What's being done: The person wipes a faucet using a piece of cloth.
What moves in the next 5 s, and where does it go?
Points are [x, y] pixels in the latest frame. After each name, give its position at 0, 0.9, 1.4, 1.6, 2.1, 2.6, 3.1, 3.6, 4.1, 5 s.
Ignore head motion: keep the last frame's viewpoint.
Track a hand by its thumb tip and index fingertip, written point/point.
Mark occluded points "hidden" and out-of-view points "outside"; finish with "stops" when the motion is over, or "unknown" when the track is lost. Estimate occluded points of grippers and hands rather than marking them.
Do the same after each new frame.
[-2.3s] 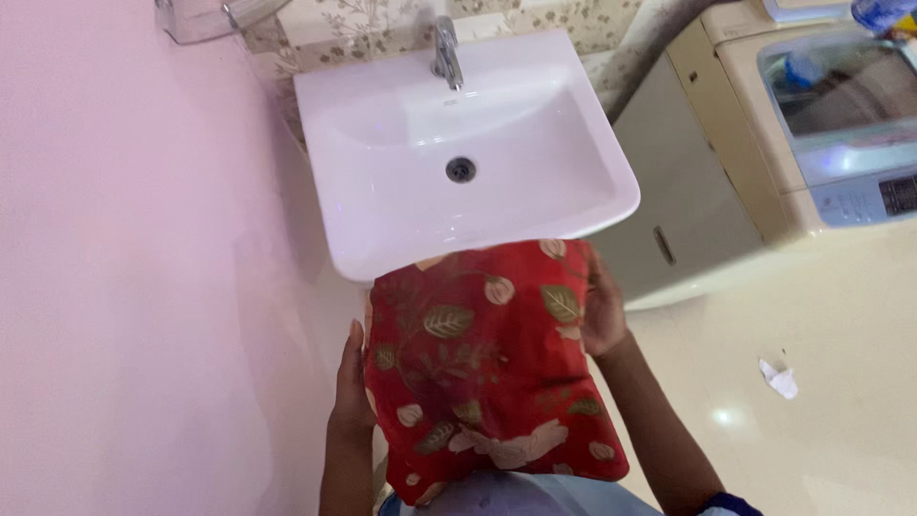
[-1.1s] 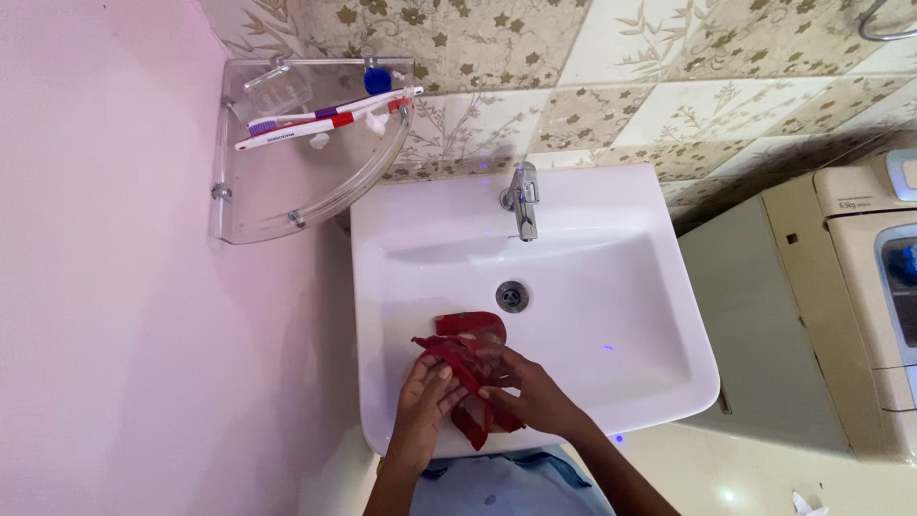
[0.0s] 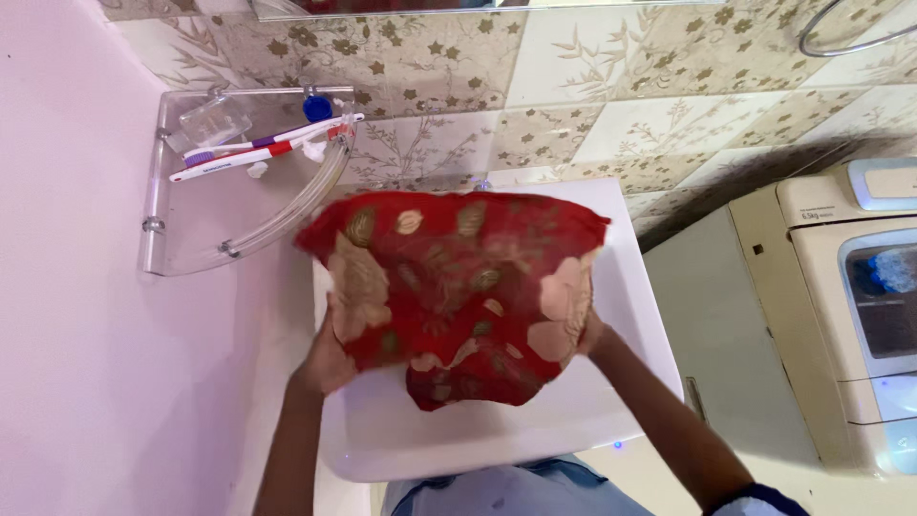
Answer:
red floral cloth: [458, 287] [448, 308] [429, 302] [424, 299] [428, 322] [387, 290] [393, 339] [406, 360] [400, 366] [406, 353]
left hand: [327, 296]/[378, 299] [334, 321]/[337, 303] [303, 295]/[299, 273] [308, 312]/[302, 282] [299, 346]/[282, 346] [211, 300]/[289, 298] [293, 364]/[299, 366] [297, 395]/[294, 374] [291, 344]/[310, 330] [286, 361]/[288, 353]
right hand: [580, 303]/[531, 322] [556, 282]/[548, 277] [549, 283]/[571, 263] [531, 316]/[544, 262] [552, 301]/[550, 291] [534, 260]/[494, 268] [492, 355]/[487, 332] [515, 346]/[512, 335] [510, 317]/[495, 326] [528, 360]/[511, 342]

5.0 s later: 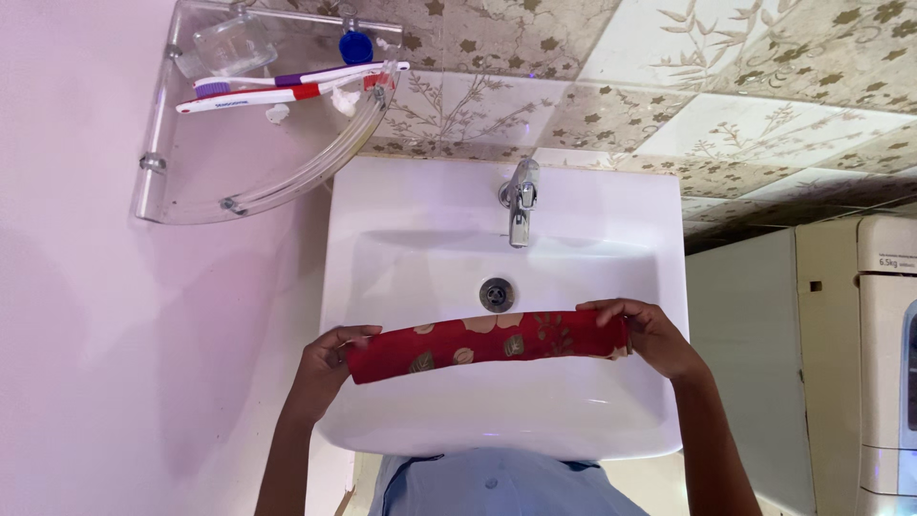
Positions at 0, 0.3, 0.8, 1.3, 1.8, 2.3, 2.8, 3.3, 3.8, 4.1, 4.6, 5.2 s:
red floral cloth: [487, 340] [489, 338] [501, 335] [498, 386] [553, 425] [534, 419] [479, 287] [487, 275] [468, 267] [476, 267] [481, 267] [479, 276]
left hand: [365, 354]/[368, 348] [359, 358]/[374, 336] [360, 343]/[382, 335] [519, 438]/[523, 360] [573, 437]/[539, 419] [510, 442]/[515, 422] [470, 278]/[468, 268] [488, 285]/[481, 248] [463, 259]/[450, 235] [474, 267]/[464, 253] [476, 264]/[466, 253] [481, 248]/[473, 242]
right hand: [617, 340]/[599, 322] [614, 331]/[596, 307] [641, 321]/[620, 323] [552, 424]/[528, 410] [576, 449]/[561, 383] [586, 443]/[535, 379] [501, 286]/[491, 269] [513, 271]/[505, 263] [488, 265]/[488, 256] [493, 266]/[491, 255] [495, 267]/[495, 256] [503, 245]/[504, 235]

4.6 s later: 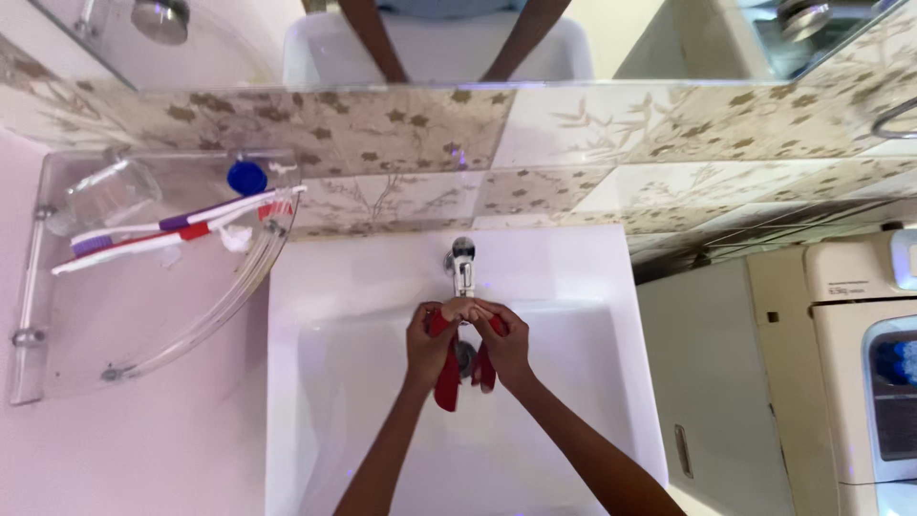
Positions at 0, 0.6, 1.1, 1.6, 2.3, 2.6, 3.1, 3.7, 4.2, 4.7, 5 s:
red floral cloth: [461, 315] [461, 324] [461, 330] [457, 330] [442, 325] [458, 365] [445, 267] [459, 265] [458, 257] [448, 248] [417, 256]
left hand: [456, 313]/[445, 304] [460, 296]/[451, 292] [459, 307]/[450, 304] [452, 328]/[443, 326] [440, 300]/[427, 295] [449, 369]/[433, 358] [438, 262]/[431, 269] [424, 268]/[423, 270] [422, 249]/[420, 253] [413, 254]/[414, 254] [403, 310]/[405, 307]
right hand: [474, 314]/[473, 303] [479, 291]/[479, 281] [479, 305]/[480, 295] [468, 326]/[468, 313] [459, 290]/[457, 278] [477, 360]/[475, 346] [477, 260]/[475, 261] [484, 312]/[480, 309] [491, 313]/[484, 305] [479, 293]/[472, 278] [461, 246]/[452, 239]

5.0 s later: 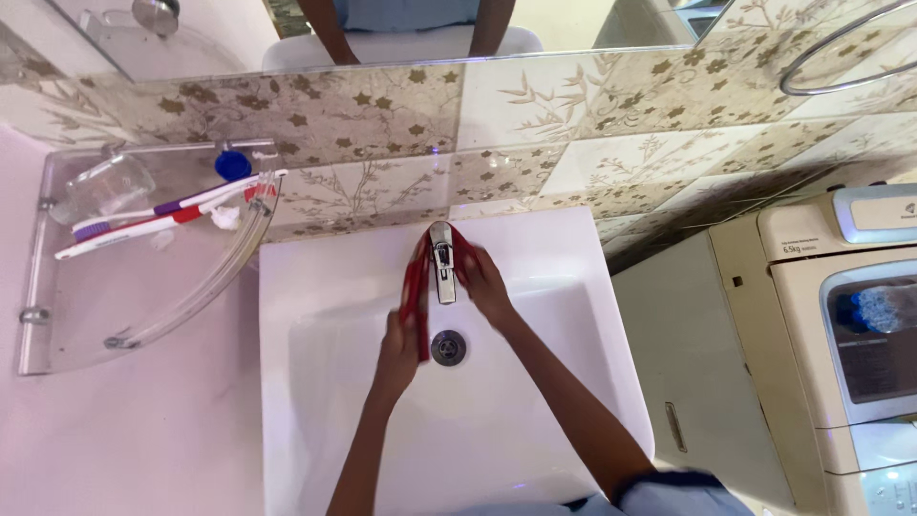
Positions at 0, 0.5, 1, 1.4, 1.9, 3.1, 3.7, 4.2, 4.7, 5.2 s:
red floral cloth: [423, 265] [449, 260] [462, 265] [430, 249] [419, 273] [446, 332] outside outside outside outside
left hand: [410, 318]/[411, 315] [415, 284]/[414, 285] [424, 252]/[421, 255] [416, 293]/[417, 296] [416, 326]/[410, 323] [402, 344]/[387, 303] outside outside outside outside
right hand: [465, 255]/[456, 248] [474, 301]/[468, 290] [494, 323]/[485, 312] [476, 265]/[469, 250] [461, 244]/[455, 229] [509, 414]/[493, 395] outside outside outside outside

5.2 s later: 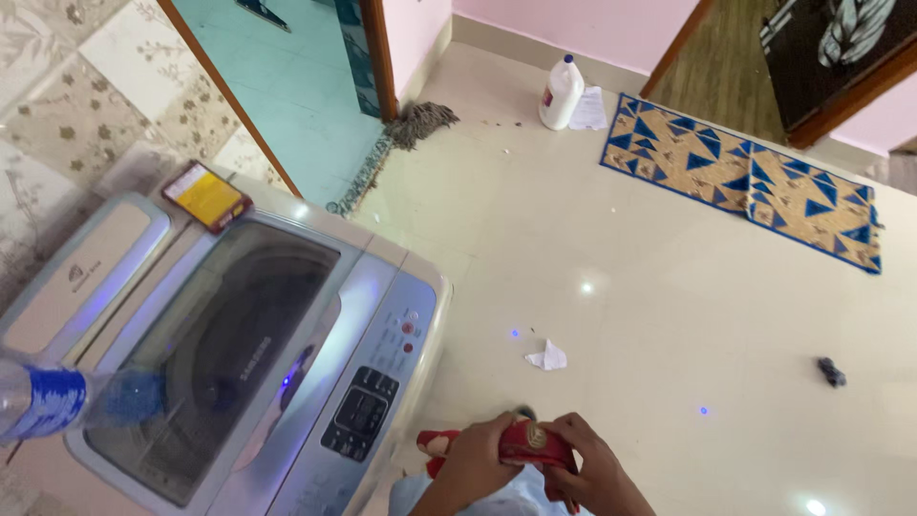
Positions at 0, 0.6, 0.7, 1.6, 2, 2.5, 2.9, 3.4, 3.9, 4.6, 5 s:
red floral cloth: [530, 443] [495, 423] [475, 441] [312, 346] [221, 232] [175, 85] [257, 61] outside outside outside outside
left hand: [528, 463]/[522, 425] [499, 448]/[479, 421] [480, 463]/[464, 440] [292, 375]/[275, 352] [209, 275]/[199, 264] [152, 127]/[154, 120] [238, 83]/[253, 32] outside/[352, 12] outside outside outside
right hand: [550, 473]/[539, 437] [520, 434]/[493, 396] [495, 459]/[471, 423] [359, 341]/[338, 309] [249, 212]/[217, 187] [204, 76]/[187, 51] [270, 65]/[254, 51] outside outside outside outside

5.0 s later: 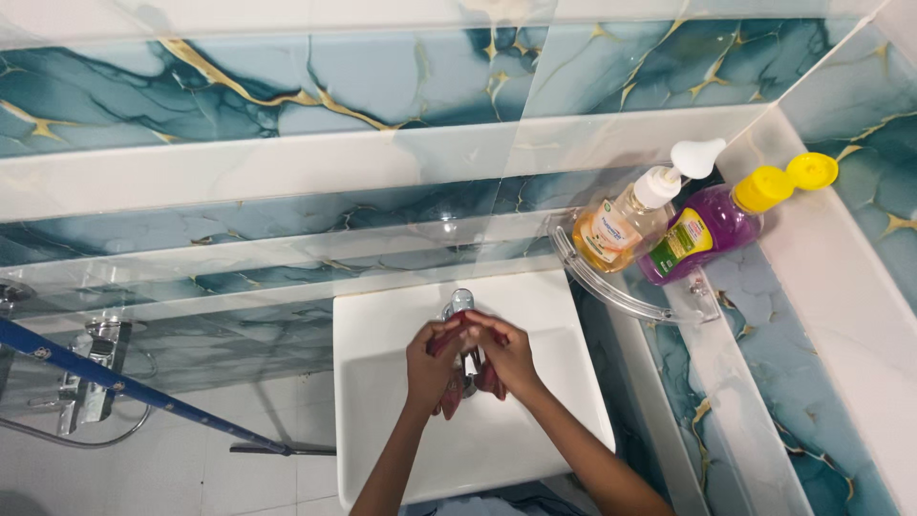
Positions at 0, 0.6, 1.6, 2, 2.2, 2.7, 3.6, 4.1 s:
red floral cloth: [461, 330] [452, 307] [461, 340] [462, 376] [458, 362] [458, 369] [459, 365] [457, 375]
left hand: [460, 334]/[457, 323] [453, 313]/[449, 306] [457, 342]/[457, 327] [462, 383]/[459, 367] [455, 351]/[451, 337] [457, 352]/[455, 339] [455, 362]/[456, 349] [452, 374]/[452, 364]
right hand: [469, 322]/[464, 307] [465, 313]/[458, 296] [467, 334]/[464, 316] [479, 378]/[471, 356] [474, 354]/[468, 340] [469, 346]/[466, 334] [471, 359]/[469, 348] [466, 368]/[465, 357]

